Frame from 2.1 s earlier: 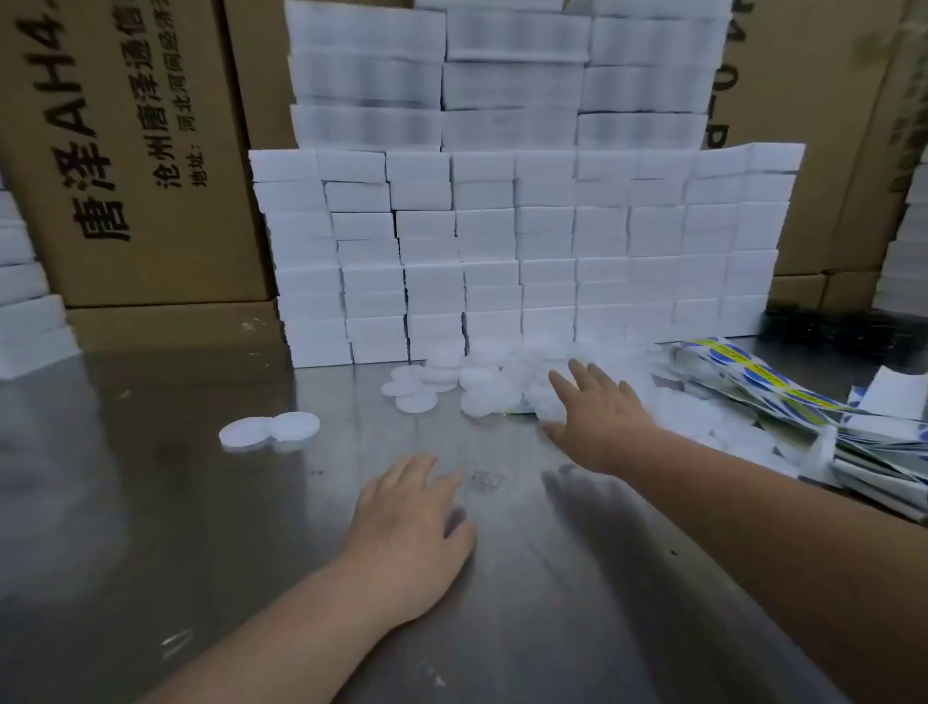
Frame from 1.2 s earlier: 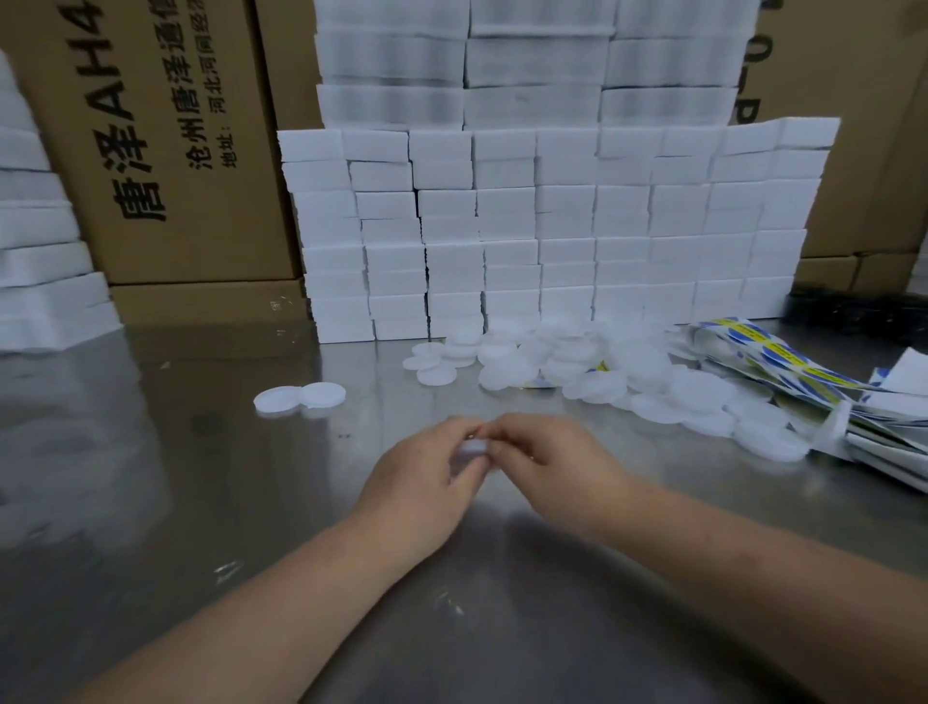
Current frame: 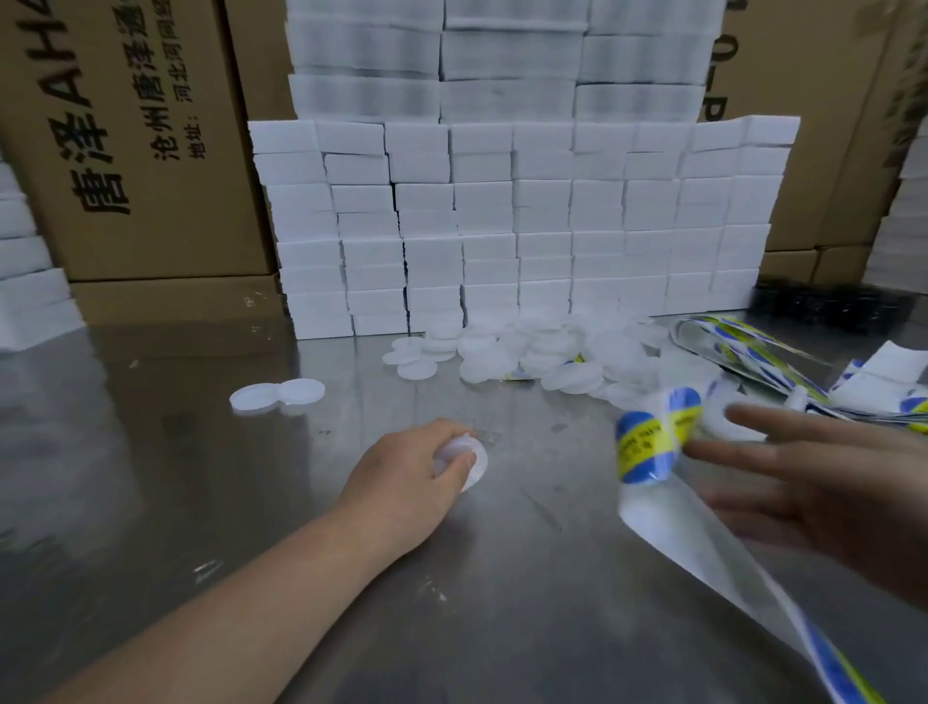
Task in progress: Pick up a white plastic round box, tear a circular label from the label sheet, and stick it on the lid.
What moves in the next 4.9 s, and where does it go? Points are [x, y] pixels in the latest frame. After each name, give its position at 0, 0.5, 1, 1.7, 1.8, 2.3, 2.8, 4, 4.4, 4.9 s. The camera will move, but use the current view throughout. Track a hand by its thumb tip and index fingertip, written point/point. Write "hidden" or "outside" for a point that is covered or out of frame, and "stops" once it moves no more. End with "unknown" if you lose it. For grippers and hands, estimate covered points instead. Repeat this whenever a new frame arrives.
white round plastic box: hidden [495, 489] [496, 496] [522, 471] [498, 454] [451, 435] [447, 455] [478, 452] [464, 446] [428, 445]
long label sheet strip: hidden [668, 502] [706, 527] [528, 381] [521, 381] [485, 482] [506, 488] [525, 479] [524, 483] [542, 447]
round blue and yellow label: hidden hidden hidden hidden hidden hidden hidden [512, 473] [507, 475] [521, 413]
round blue and yellow label: hidden hidden hidden hidden hidden hidden hidden [485, 398] [504, 405] [517, 358]

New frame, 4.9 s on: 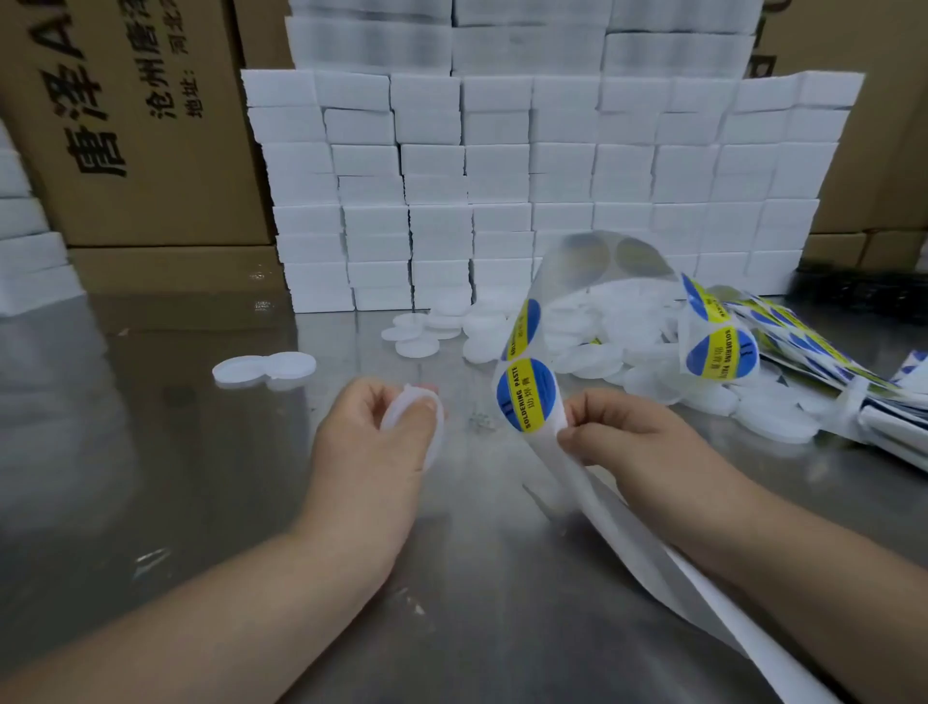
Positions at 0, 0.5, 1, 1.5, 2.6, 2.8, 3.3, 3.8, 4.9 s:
white round plastic box: [413, 428] [471, 453] [470, 461] [474, 472] [432, 456] [439, 461] [457, 482] [456, 484] [460, 469]
long label sheet strip: [548, 435] [532, 451] [535, 455] [547, 462] [585, 469] [576, 452] [574, 460] [575, 460] [605, 479]
round blue and yellow label: [525, 395] [505, 415] [510, 435] [511, 452] [475, 428] [477, 433] [496, 455] [497, 457] [533, 411]
round blue and yellow label: [522, 329] [517, 361] [543, 380] [552, 412] hidden hidden hidden hidden hidden
left hand: [427, 393]/[424, 416] [508, 448]/[517, 399] [530, 463]/[527, 440] [543, 472]/[534, 467] [447, 410]/[468, 404] [459, 419]/[473, 408] [479, 438]/[505, 425] [479, 431]/[513, 426] [486, 405]/[509, 418]
right hand: [550, 433]/[547, 447] [505, 453]/[498, 450] [516, 472]/[507, 482] [508, 476]/[498, 485] [572, 438]/[503, 383] [526, 457]/[504, 399] [530, 472]/[504, 424] [539, 468]/[499, 419] [540, 414]/[538, 436]

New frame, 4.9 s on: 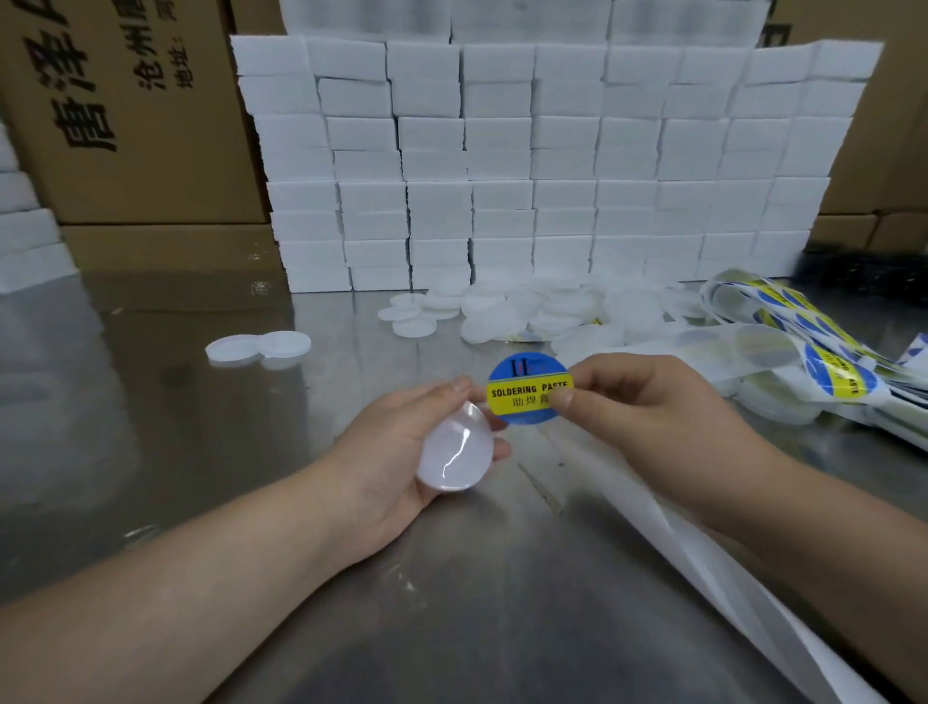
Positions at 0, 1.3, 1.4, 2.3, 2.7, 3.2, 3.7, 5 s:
white round plastic box: [454, 447] [476, 427] [481, 431] [487, 438] [489, 439] [496, 441] [492, 441] [496, 514]
long label sheet strip: [602, 457] [554, 499] [554, 500] [551, 503] [555, 504] [557, 504] [564, 515] [574, 450]
round blue and yellow label: [529, 388] [493, 443] [493, 441] [491, 444] [492, 445] [498, 446] [493, 440] [498, 509]
left hand: [481, 382]/[505, 396] [508, 419]/[512, 354] [500, 426]/[531, 380] [513, 425]/[530, 401] [514, 422]/[537, 419] [527, 425]/[545, 412] [505, 397]/[527, 397] [522, 454]/[503, 339]
right hand: [536, 391]/[534, 413] [508, 448]/[499, 472] [507, 446]/[497, 467] [499, 440]/[501, 473] [501, 434]/[514, 480] [500, 438]/[526, 476] [499, 463]/[515, 457] [547, 407]/[555, 344]

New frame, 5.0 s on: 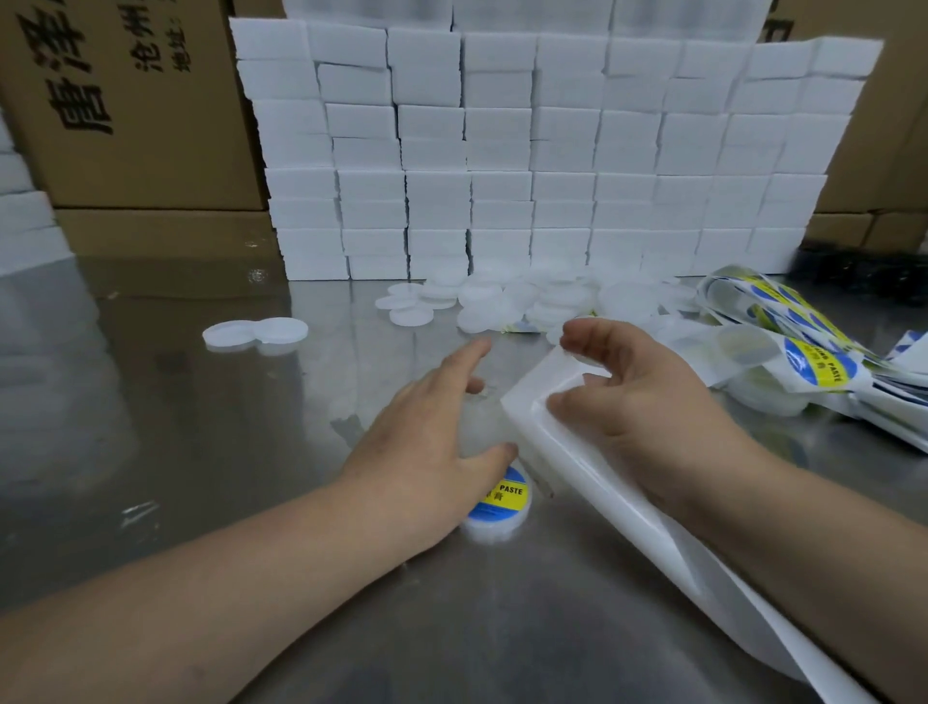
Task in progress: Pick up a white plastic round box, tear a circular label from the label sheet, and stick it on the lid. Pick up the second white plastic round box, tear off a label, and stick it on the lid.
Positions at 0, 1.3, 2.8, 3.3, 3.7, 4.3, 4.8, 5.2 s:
white round plastic box: hidden hidden hidden [496, 399] [481, 389] [429, 358] [451, 370] [458, 379]
long label sheet strip: [566, 435] [574, 437] [551, 447] [560, 456] [557, 453] [591, 436] [580, 456] [584, 457]
round blue and yellow label: hidden [557, 363] [529, 364] [530, 379] [520, 377] [484, 341] [521, 368] [540, 368]
left hand: [515, 439]/[499, 326] [444, 368]/[478, 354] [480, 348]/[515, 358] [558, 405]/[545, 371] [531, 387]/[520, 375] [465, 330]/[461, 352] [518, 364]/[492, 349] [515, 390]/[478, 353]
right hand: [540, 393]/[549, 332] [564, 415]/[532, 385] [548, 416]/[515, 392] [533, 402]/[520, 405] [530, 397]/[516, 405] [598, 359]/[583, 253] [564, 334]/[538, 387] [558, 359]/[546, 379]

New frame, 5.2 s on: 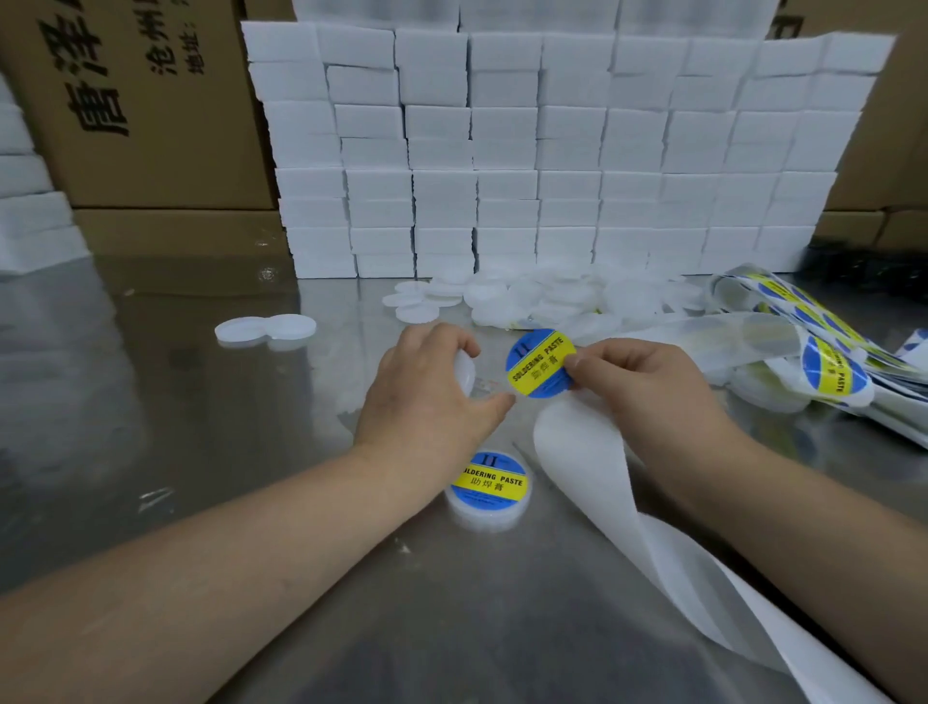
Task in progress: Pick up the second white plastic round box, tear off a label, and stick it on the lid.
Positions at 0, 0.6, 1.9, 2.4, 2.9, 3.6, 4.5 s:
white round plastic box: [461, 373] [467, 364] [490, 377] [486, 377] [503, 396] [508, 426] [469, 431]
long label sheet strip: [583, 450] [562, 462] [556, 468] [558, 468] [563, 477] [559, 484] [567, 430]
round blue and yellow label: [541, 363] [503, 378] [495, 380] [489, 377] [504, 394] [509, 426] [471, 426]
left hand: [516, 385]/[481, 348] [466, 358]/[487, 335] [495, 354]/[497, 320] [485, 349]/[493, 314] [506, 358]/[532, 334] [518, 370]/[523, 396] [515, 371]/[520, 338]
right hand: [558, 354]/[547, 374] [538, 405]/[509, 392] [530, 417]/[494, 399] [518, 407]/[492, 392] [522, 386]/[538, 427] [507, 386]/[527, 447] [539, 365]/[573, 317]

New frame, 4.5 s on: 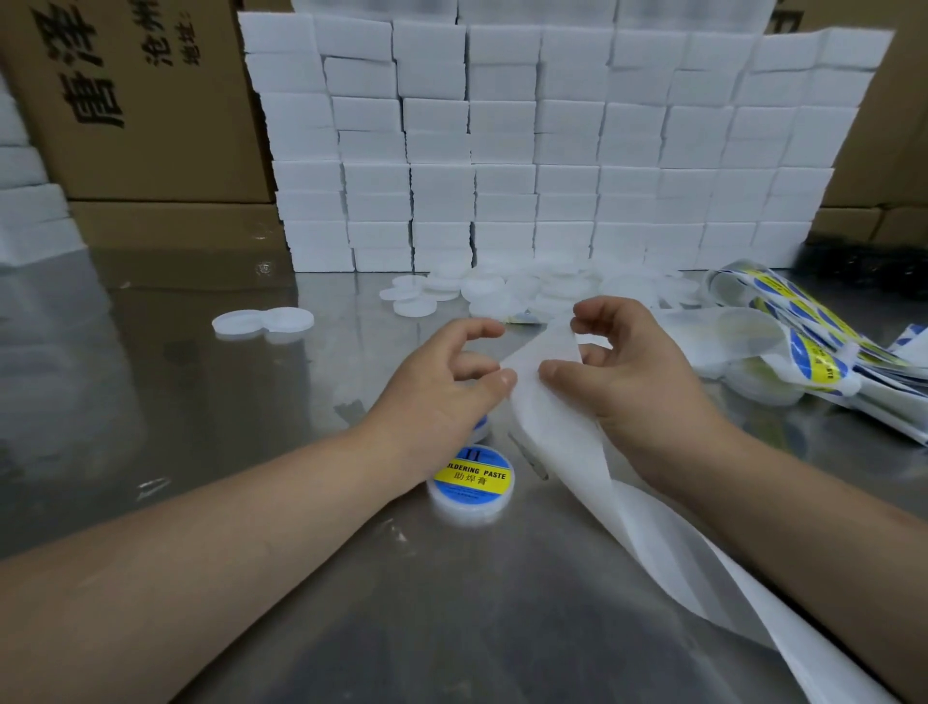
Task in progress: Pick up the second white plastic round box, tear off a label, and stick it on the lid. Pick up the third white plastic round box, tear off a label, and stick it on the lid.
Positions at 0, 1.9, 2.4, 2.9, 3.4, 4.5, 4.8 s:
white round plastic box: hidden hidden [479, 356] [504, 381] [495, 378] [443, 346] [456, 350]
long label sheet strip: [563, 421] [557, 413] [562, 425] [556, 447] [566, 449] [573, 452] [585, 451]
round blue and yellow label: hidden [580, 333] [546, 320] [537, 358] [526, 349] [505, 331] [532, 341]
left hand: [512, 363]/[517, 330] [550, 281]/[561, 272] [499, 341]/[525, 360] [542, 365]/[532, 346] [535, 365]/[514, 348] [467, 320]/[479, 338] [498, 333]/[487, 331]
right hand: [535, 357]/[569, 309] [557, 399]/[537, 387] [542, 389]/[528, 337] [527, 382]/[527, 409] [526, 372]/[518, 375] [576, 369]/[537, 377] [570, 318]/[547, 374]

